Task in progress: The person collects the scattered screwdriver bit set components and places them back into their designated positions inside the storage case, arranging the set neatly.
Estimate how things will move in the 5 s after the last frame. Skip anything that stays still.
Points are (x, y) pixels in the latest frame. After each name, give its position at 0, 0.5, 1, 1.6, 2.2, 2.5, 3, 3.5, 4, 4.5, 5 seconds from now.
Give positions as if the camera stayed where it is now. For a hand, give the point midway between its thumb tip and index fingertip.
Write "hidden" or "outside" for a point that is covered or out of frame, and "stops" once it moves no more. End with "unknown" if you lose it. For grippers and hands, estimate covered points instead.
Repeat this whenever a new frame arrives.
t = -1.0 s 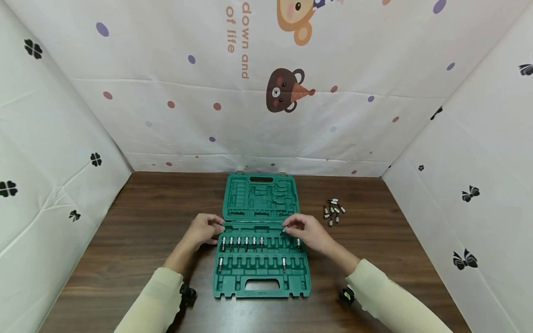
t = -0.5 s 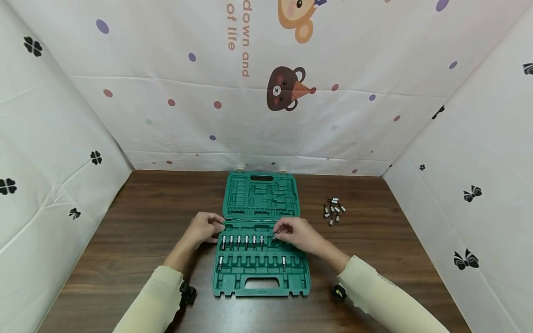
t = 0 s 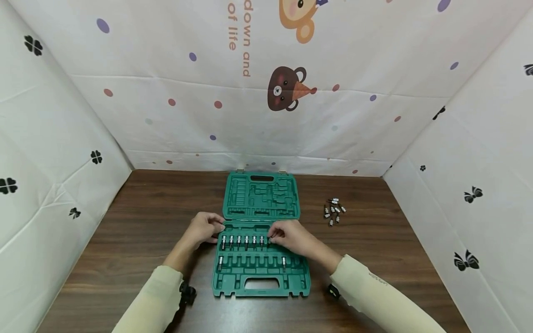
right hand: (270, 242) (268, 240) (266, 238) (266, 238) (280, 232) (291, 225) (313, 216) (337, 210) (347, 207) stops

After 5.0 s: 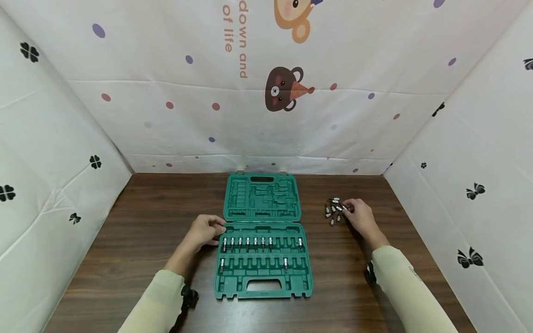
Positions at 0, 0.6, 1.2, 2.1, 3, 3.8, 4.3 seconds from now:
silver bit socket with dark tip: (344, 208) (345, 207) (346, 206) (324, 212) (294, 227) (281, 238) (278, 240)
right hand: (347, 208) (349, 209) (349, 207) (327, 212) (296, 227) (282, 240) (279, 241)

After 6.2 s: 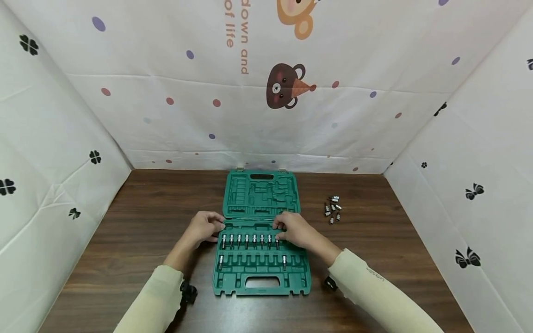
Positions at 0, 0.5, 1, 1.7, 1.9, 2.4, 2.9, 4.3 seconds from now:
right hand: (274, 236) (277, 235) (291, 225) (326, 215) (335, 213) (343, 214) (342, 215) (346, 219)

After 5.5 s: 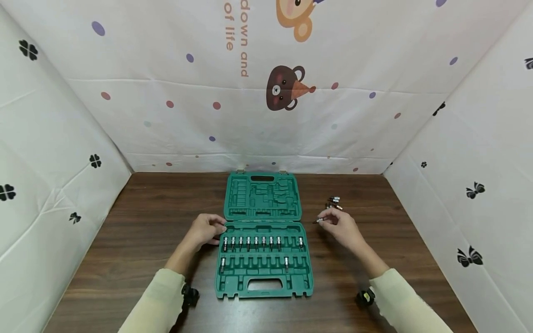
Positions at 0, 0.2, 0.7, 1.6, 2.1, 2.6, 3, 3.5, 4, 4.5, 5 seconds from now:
silver bit socket with dark tip: (319, 220) (313, 223) (300, 229) (287, 241) stops
right hand: (322, 222) (316, 224) (302, 230) (288, 241) (285, 240) (285, 238) (284, 238) (284, 238) (287, 234) (304, 218) (326, 208)

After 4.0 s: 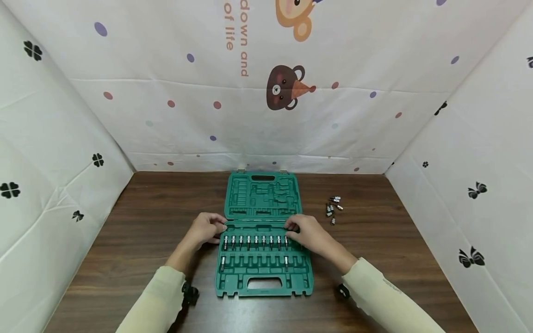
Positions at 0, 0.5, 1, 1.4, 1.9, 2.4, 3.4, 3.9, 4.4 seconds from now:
right hand: (287, 234) (304, 218) (326, 208) (338, 207) (337, 215) (336, 222) stops

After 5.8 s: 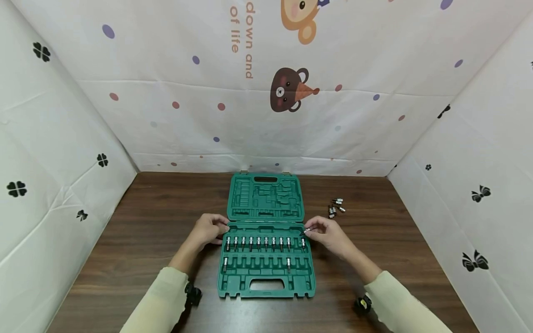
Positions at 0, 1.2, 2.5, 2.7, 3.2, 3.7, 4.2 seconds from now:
silver bit socket with dark tip: (306, 230) (296, 242) stops
right hand: (308, 233) (297, 241) (294, 239) (294, 239) (301, 231) (316, 222) (333, 214)

